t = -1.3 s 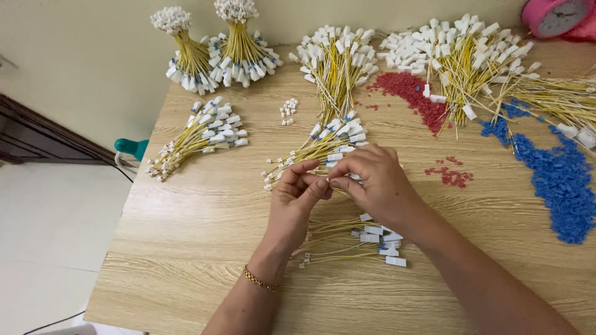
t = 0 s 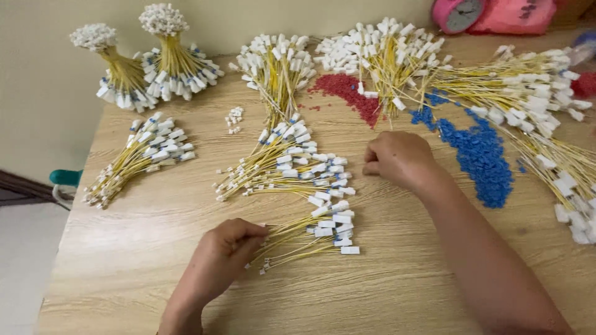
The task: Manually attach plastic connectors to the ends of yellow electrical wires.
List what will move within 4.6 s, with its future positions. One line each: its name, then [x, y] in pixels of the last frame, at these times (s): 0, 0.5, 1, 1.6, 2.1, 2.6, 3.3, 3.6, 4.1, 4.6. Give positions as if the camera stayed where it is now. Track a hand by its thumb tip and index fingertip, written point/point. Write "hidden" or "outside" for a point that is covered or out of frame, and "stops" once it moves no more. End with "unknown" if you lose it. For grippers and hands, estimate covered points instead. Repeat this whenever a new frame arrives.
yellow wire with white connectors: hidden hidden [250, 161] [269, 165] [266, 171] [277, 177] [277, 182] [277, 181] [278, 180] [282, 192]
left hand: [261, 241]/[267, 234] [234, 160]/[230, 154] [236, 150]/[234, 149] [257, 168]/[256, 164] [250, 167]/[250, 163] [266, 172]/[261, 157] [264, 175]/[260, 157] [260, 175]/[258, 156] [264, 177]/[260, 156] [258, 207]/[262, 193]
right hand: [367, 173]/[372, 166] [365, 161]/[372, 158] [346, 149]/[341, 142] [283, 163]/[279, 159] [272, 173]/[267, 165] [272, 178]/[270, 168] [274, 179]/[271, 174] [275, 175]/[271, 171] [281, 174]/[275, 170] [310, 160]/[308, 153]

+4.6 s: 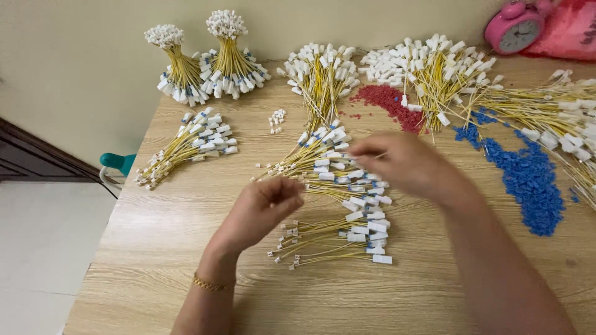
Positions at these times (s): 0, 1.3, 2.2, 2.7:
yellow wire with white connectors: hidden [302, 164] [321, 174] [324, 178]
left hand: [300, 202]/[305, 190] [285, 164]/[286, 159] [305, 169]/[302, 156] [310, 174]/[307, 157]
right hand: [355, 163]/[352, 157] [382, 152]/[384, 151] [319, 173]/[317, 164] [319, 179]/[315, 170]

